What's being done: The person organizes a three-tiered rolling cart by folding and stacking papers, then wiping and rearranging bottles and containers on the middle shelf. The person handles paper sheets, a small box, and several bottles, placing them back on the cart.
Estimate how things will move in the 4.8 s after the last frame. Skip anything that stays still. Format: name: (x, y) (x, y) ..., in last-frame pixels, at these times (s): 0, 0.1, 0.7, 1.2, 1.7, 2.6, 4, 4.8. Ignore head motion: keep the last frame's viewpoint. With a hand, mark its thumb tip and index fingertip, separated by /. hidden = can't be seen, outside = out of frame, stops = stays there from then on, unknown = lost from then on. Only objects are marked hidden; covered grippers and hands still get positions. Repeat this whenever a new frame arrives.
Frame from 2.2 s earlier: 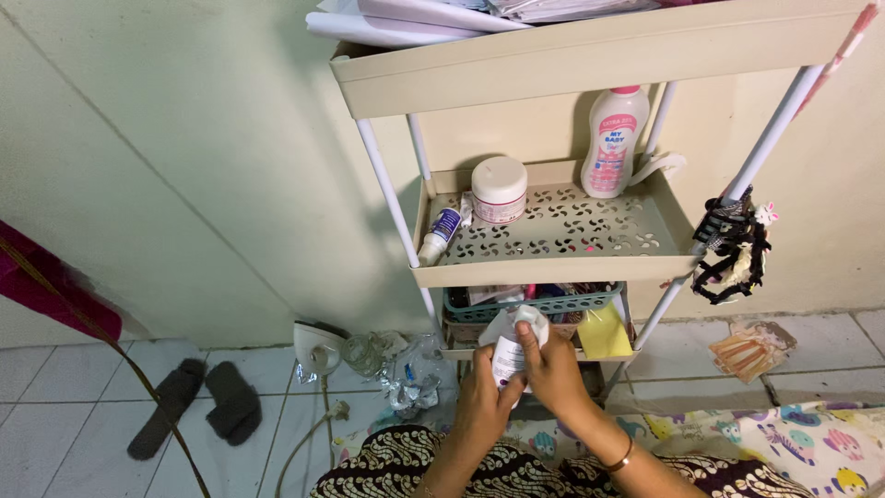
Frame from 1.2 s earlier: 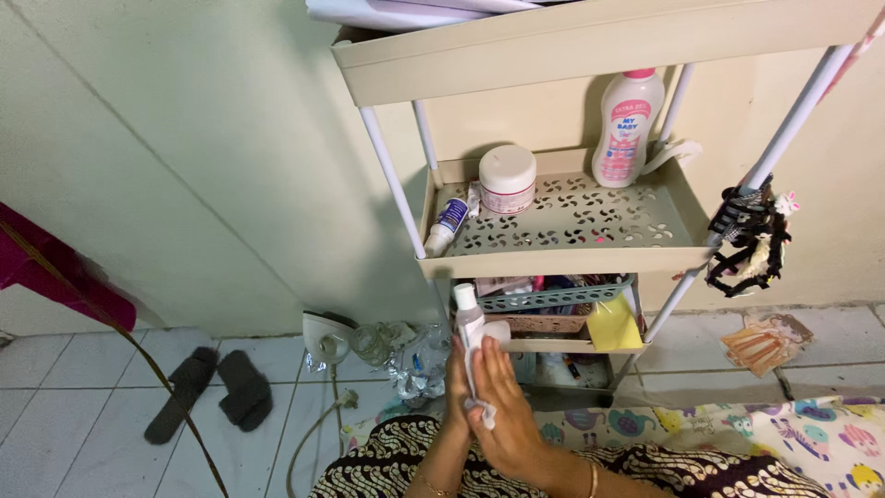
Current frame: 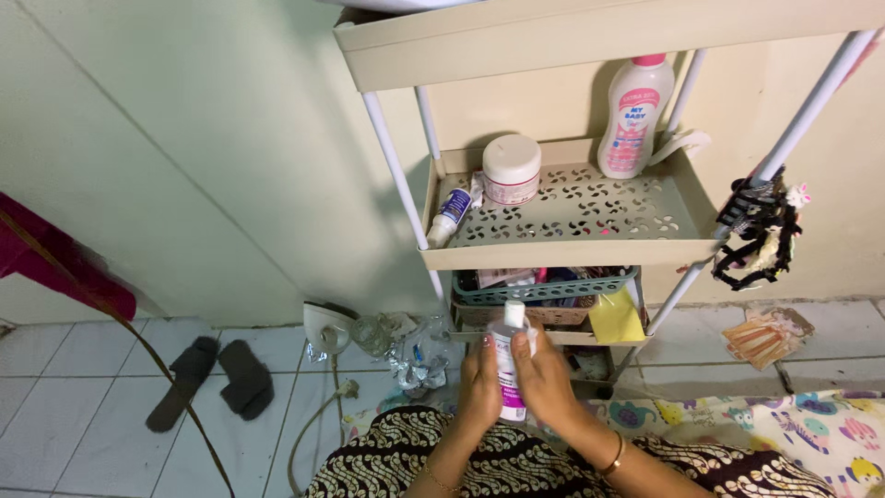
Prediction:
toner bottle with magenta label: (512, 364) (518, 382) (544, 392) (501, 334) (496, 350) (516, 344) (519, 358) (577, 186)
white wet wipe: (523, 339) (518, 330) (549, 364) (539, 332) (537, 364) (559, 300) (546, 309) (631, 129)
left hand: (487, 340)/(512, 351) (503, 352)/(524, 360) (541, 362)/(540, 354) (494, 335)/(496, 309) (474, 350)/(492, 339) (493, 330)/(525, 327) (510, 345)/(526, 335) (469, 325)/(478, 294)
right hand: (516, 335)/(507, 323) (515, 333)/(500, 329) (553, 293)/(552, 337) (564, 299)/(519, 312) (541, 337)/(527, 342) (585, 306)/(562, 279) (553, 312)/(544, 305) (599, 146)/(630, 112)

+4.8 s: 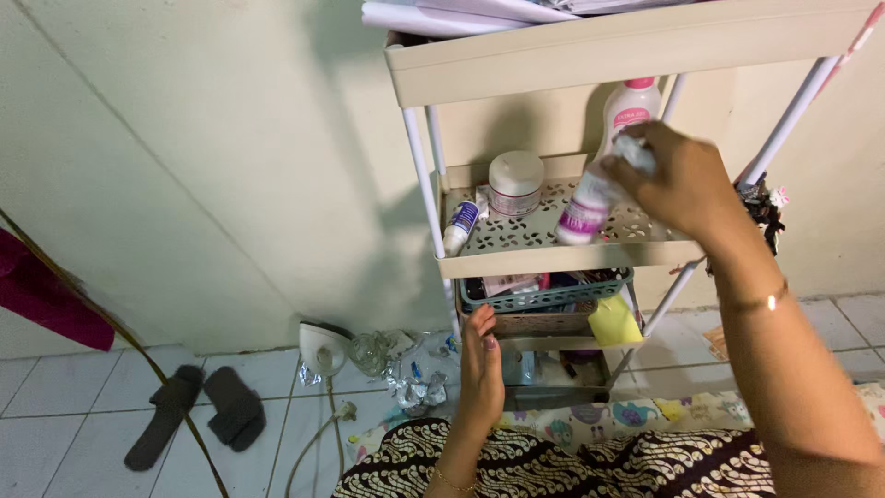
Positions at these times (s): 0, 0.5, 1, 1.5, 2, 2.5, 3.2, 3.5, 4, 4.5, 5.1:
toner bottle with magenta label: (590, 202) (577, 153) stops
small white bottle with blue label: (460, 225) (460, 225) (460, 225) (460, 226) (513, 187) (512, 336) (480, 326) (512, 384) (539, 351) (477, 329) (506, 347)
white wet wipe: (631, 152) (590, 111) (584, 117) (458, 196) (540, 193) (542, 351) (494, 336) (539, 330) (553, 358) (483, 361) (551, 308)
left hand: (488, 338)/(490, 308) (476, 331)/(478, 303) (472, 329)/(476, 302) (474, 327)/(479, 302) (475, 330)/(482, 305) (502, 345)/(507, 321) (452, 346)/(494, 334) (490, 369)/(523, 370) (540, 369)/(524, 342) (468, 344)/(489, 333) (481, 343)/(508, 333)
right hand: (604, 167)/(628, 138) (579, 126)/(591, 109) (573, 133)/(594, 107) (479, 218)/(449, 208) (518, 206)/(532, 175) (540, 335)/(530, 320) (507, 380)/(483, 357) (507, 362)/(506, 348) (571, 300)/(545, 330) (498, 377)/(495, 331) (560, 294)/(549, 300)

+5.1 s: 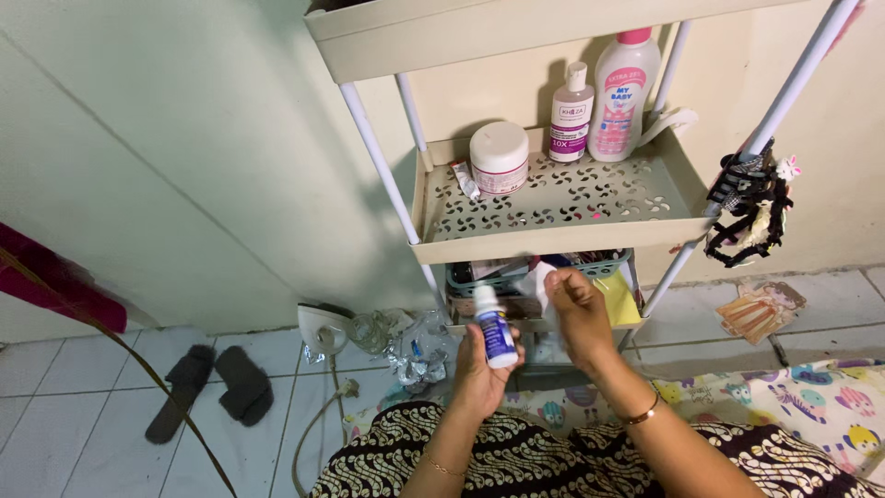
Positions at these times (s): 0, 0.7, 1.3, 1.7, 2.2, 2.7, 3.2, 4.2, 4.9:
small white bottle with blue label: (494, 329) (465, 317) (465, 328) (491, 347) (480, 352) (486, 351) (478, 349) (490, 352) (436, 331)
white wet wipe: (543, 288) (489, 331) (475, 340) (475, 346) (476, 347) (518, 315) (498, 338) (488, 318) (465, 355)
left hand: (467, 326)/(498, 314) (452, 321)/(469, 313) (439, 316)/(463, 308) (475, 336)/(483, 327) (471, 330)/(476, 325) (463, 326)/(485, 314) (451, 319)/(482, 319) (481, 327)/(488, 313) (404, 317)/(432, 310)
right hand: (553, 273)/(542, 278) (507, 328)/(499, 324) (503, 352)/(482, 342) (500, 365)/(478, 346) (507, 359)/(486, 356) (522, 306)/(519, 296) (514, 332)/(493, 332) (514, 341)/(495, 331) (480, 368)/(458, 359)

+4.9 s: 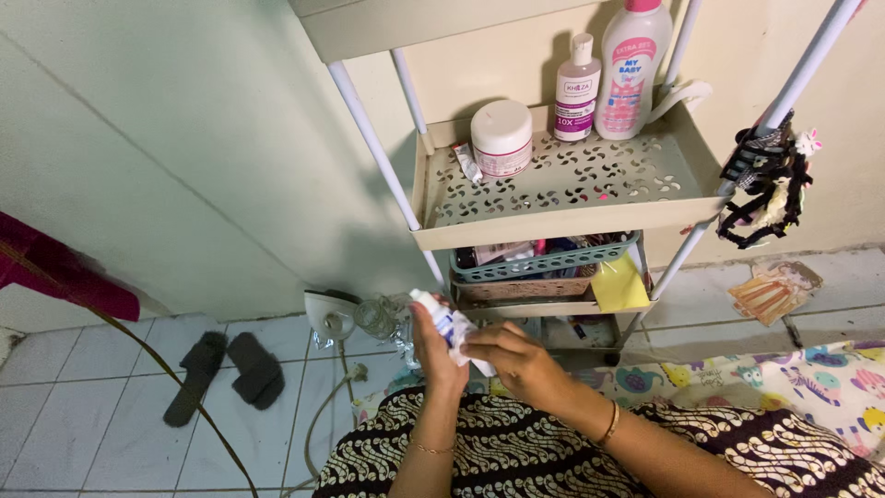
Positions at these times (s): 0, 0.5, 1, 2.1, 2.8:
small white bottle with blue label: (442, 322) (470, 338) (441, 335) (499, 350) (505, 349)
white wet wipe: (472, 347) (471, 327) (480, 352) (483, 326) (563, 327)
left hand: (409, 308)/(438, 301) (435, 310)/(467, 307) (398, 330)/(432, 312) (469, 336)/(506, 327) (459, 343)/(499, 309)
right hand: (488, 360)/(465, 352) (495, 350)/(471, 340) (484, 349)/(479, 335) (493, 336)/(490, 315) (556, 280)/(551, 299)

